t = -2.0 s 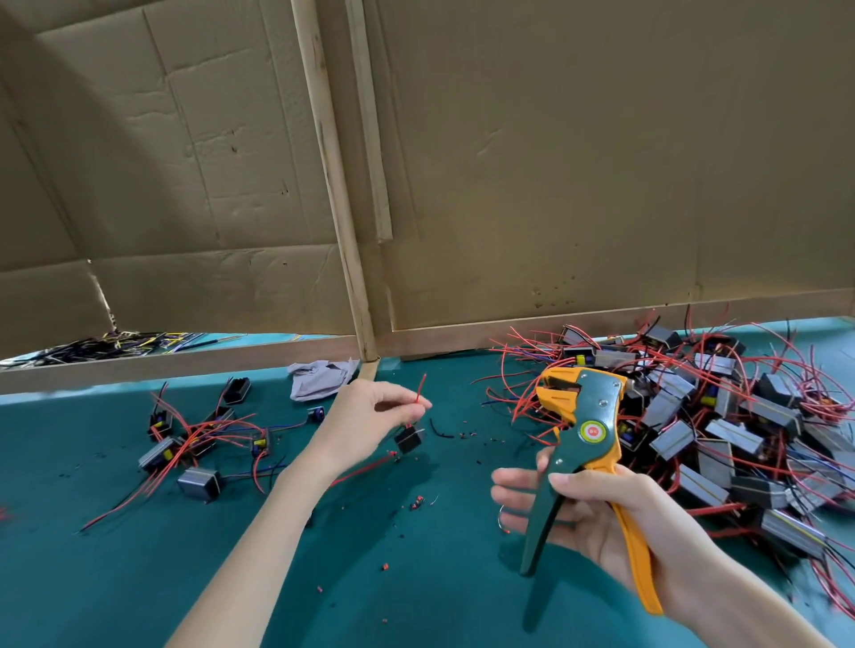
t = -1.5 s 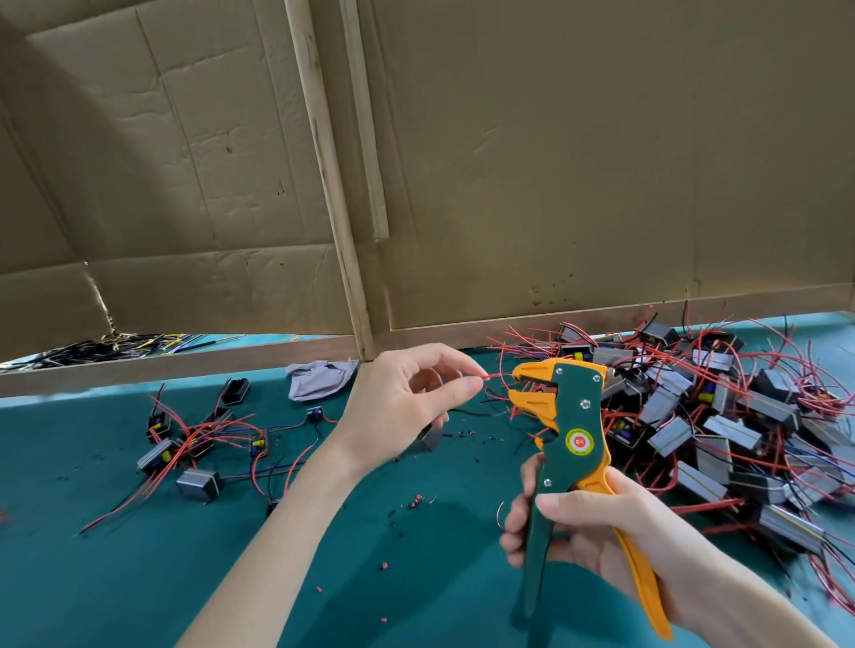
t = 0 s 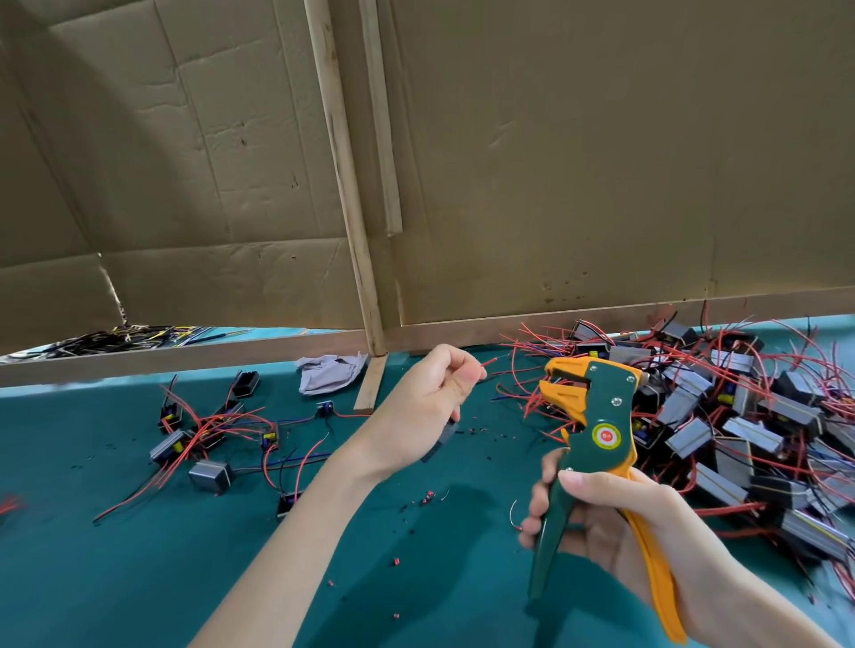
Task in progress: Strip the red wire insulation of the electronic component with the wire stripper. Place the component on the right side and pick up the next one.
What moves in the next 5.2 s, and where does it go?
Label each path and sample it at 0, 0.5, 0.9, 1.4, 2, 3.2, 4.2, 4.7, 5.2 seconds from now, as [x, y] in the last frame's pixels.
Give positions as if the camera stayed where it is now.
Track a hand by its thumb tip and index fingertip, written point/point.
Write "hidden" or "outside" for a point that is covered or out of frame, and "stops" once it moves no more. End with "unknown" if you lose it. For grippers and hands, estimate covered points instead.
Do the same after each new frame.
green and orange wire stripper: [604, 449] [595, 461] [593, 465] [585, 462] [592, 451] [594, 452] [591, 465] [589, 473] [599, 475]
gray component with red wires: [287, 505] [287, 505] [287, 505] [287, 505] [287, 505] [398, 452] [460, 445] [450, 454] [456, 461]
left hand: [478, 360]/[483, 380] [504, 374]/[498, 389] [512, 385]/[505, 405] [495, 396]/[493, 412] [620, 319]/[628, 283] [394, 396]/[395, 405] [501, 384]/[506, 393] [507, 401]/[507, 410] [470, 371]/[460, 395]
right hand: [568, 508]/[536, 484] [555, 529]/[534, 510] [541, 531]/[536, 522] [541, 531]/[523, 515] [550, 506]/[537, 496] [553, 515]/[535, 494] [548, 541]/[529, 517] [536, 533]/[533, 524] [530, 524]/[554, 550]

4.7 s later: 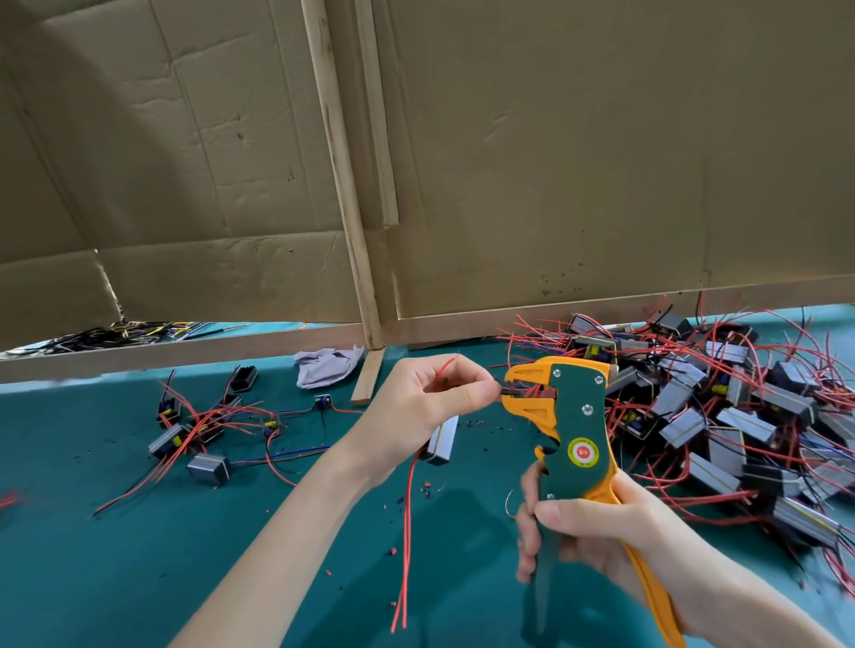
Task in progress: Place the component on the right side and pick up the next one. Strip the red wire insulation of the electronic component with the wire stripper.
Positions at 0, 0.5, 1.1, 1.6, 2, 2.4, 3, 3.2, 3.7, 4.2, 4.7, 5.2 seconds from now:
green and orange wire stripper: [581, 461] [591, 462] [599, 435] [588, 441] [583, 449] [582, 458] [573, 454] [592, 439] [600, 434] [593, 437] stops
gray component with red wires: [440, 440] [447, 448] [436, 455] [439, 451] [448, 443] [443, 450] [438, 444] [440, 400] [559, 333] [530, 367] stops
small tangled bunch of wired components: [202, 430] [202, 430] [202, 430] [202, 430] [202, 430] [202, 430] [202, 430] [202, 430] [202, 430] [202, 430] [198, 439] [224, 487]
left hand: [501, 391]/[500, 400] [464, 362]/[454, 385] [454, 366]/[440, 397] [459, 363]/[493, 397] [498, 384]/[500, 385] [501, 390]/[500, 395] [483, 391]/[482, 399] [463, 331]/[465, 340] [542, 336]/[558, 316] [233, 410]/[199, 393] [241, 409]/[232, 408] [288, 456]/[282, 456]
right hand: [529, 520]/[526, 512] [523, 511]/[546, 537] [553, 471]/[537, 470] [551, 487]/[526, 481] [545, 508]/[523, 498] [535, 519]/[527, 516] [529, 526]/[513, 503] [550, 497]/[528, 476] [553, 485]/[534, 463] [550, 482]/[532, 472] [551, 505]/[530, 474] [546, 482]/[528, 474]

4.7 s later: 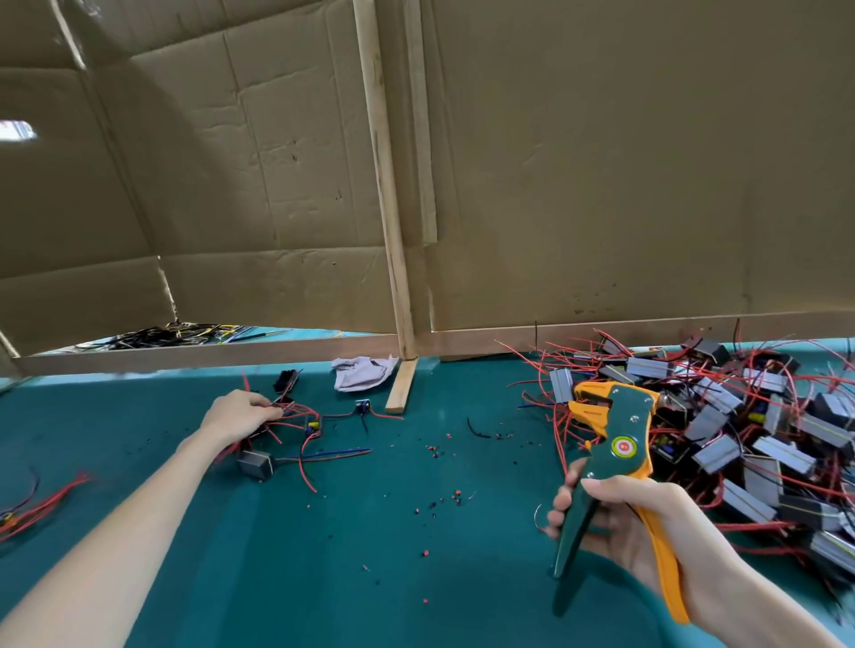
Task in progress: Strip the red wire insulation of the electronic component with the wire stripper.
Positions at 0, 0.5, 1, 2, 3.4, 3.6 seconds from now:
gray component with red wires: hidden [361, 484] [359, 482] [503, 464] [481, 464] [487, 494]
small tangled bunch of wired components: [251, 436] [277, 481] [285, 471] stops
small component with blue and brown wires: [362, 406] [377, 415] [397, 421] stops
left hand: [283, 410]/[274, 408] [327, 457]/[322, 456] [368, 430]/[332, 456] [500, 457]/[502, 446] [501, 409]/[496, 412] [515, 415]/[510, 413]
right hand: [580, 520]/[559, 489] [576, 497]/[558, 489] [574, 501]/[557, 492] [589, 512]/[564, 481] [589, 492]/[566, 480] [586, 490]/[563, 482]

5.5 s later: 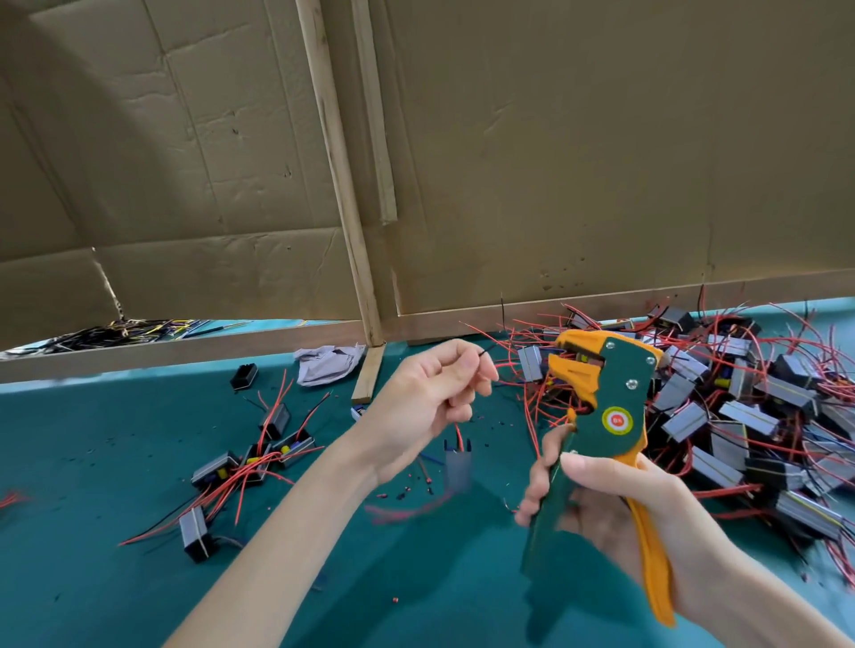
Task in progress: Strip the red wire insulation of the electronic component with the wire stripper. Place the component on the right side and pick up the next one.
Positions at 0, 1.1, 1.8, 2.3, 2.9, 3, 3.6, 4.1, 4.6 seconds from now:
green and orange wire stripper: [613, 432] [580, 463] [581, 475] [582, 448] [599, 430] [598, 433] [596, 436] [592, 437] [589, 437]
gray component with red wires: [458, 466] [422, 449] [419, 477] [421, 452] [646, 314] stops
gray component with red wires: [294, 445] [294, 445] [294, 445] [294, 445] [294, 445] [294, 445] [294, 444] [373, 368] [440, 394]
left hand: [480, 352]/[495, 379] [494, 396]/[495, 423] [483, 407]/[489, 440] [464, 380]/[476, 398] [600, 320]/[625, 301] [518, 335]/[543, 322] [312, 416]/[312, 416] [389, 325]/[381, 322] [469, 359]/[476, 354]
right hand: [546, 470]/[527, 465] [539, 533]/[522, 520] [519, 531]/[542, 543] [543, 525]/[520, 496] [549, 472]/[534, 467] [551, 471]/[536, 469] [553, 478]/[532, 470] [549, 477]/[533, 477] [549, 489]/[524, 480]

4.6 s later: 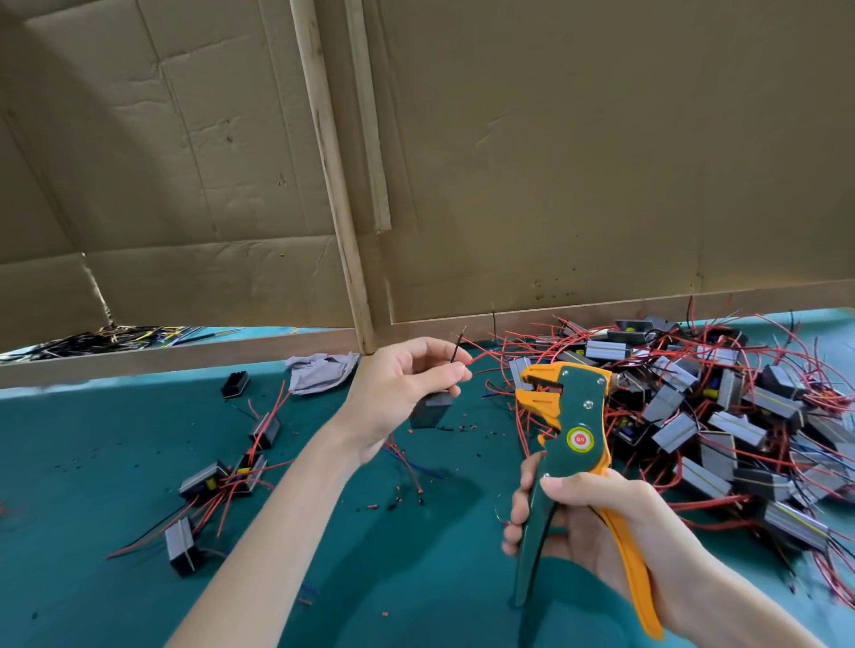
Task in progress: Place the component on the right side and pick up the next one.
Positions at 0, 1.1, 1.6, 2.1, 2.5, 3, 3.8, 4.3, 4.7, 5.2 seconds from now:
green and orange wire stripper: [578, 449] [564, 474] [565, 472] [572, 469] [572, 460] [566, 461] [566, 469] [570, 467] [570, 455] [573, 456]
gray component with red wires: [430, 409] [423, 446] [417, 443] [423, 446] [453, 450] [441, 445] [433, 448] [426, 455] [510, 397] [606, 332]
left hand: [461, 369]/[468, 365] [488, 415]/[485, 425] [482, 412]/[478, 422] [481, 411]/[472, 413] [485, 401]/[492, 414] [487, 407]/[499, 410] [492, 415]/[490, 423] [482, 424]/[487, 426] [480, 302]/[491, 302] [433, 387]/[442, 367]
right hand: [539, 501]/[515, 492] [524, 539]/[508, 530] [522, 530]/[512, 530] [519, 525]/[538, 550] [525, 526]/[516, 512] [528, 520]/[514, 521] [518, 534]/[530, 547] [514, 520]/[551, 560] [533, 510]/[513, 507] [540, 506]/[518, 498]

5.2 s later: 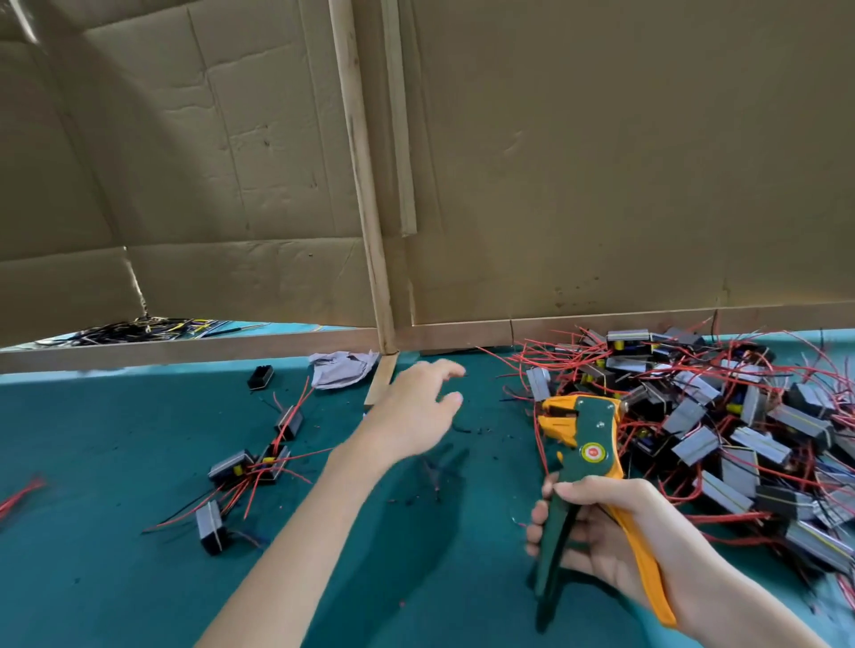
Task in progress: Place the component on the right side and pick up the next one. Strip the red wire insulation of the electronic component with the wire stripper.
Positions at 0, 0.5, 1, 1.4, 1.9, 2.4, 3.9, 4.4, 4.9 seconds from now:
gray component with red wires: [272, 464] [275, 463] [425, 420] [426, 444] [443, 452] [466, 423] [458, 447] [450, 452] [448, 459]
left hand: [453, 388]/[463, 370] [290, 421]/[295, 421] [410, 365]/[412, 363] [392, 412]/[396, 381] [460, 434]/[464, 438] [495, 383]/[500, 394] [498, 398]/[501, 395] [498, 397]/[515, 401] [495, 406]/[510, 414]
right hand: [556, 508]/[534, 500] [559, 513]/[534, 499] [555, 509]/[535, 499] [562, 494]/[544, 490] [560, 500]/[541, 494] [551, 528]/[536, 513] [555, 520]/[540, 514] [559, 526]/[541, 515] [532, 492]/[571, 544]

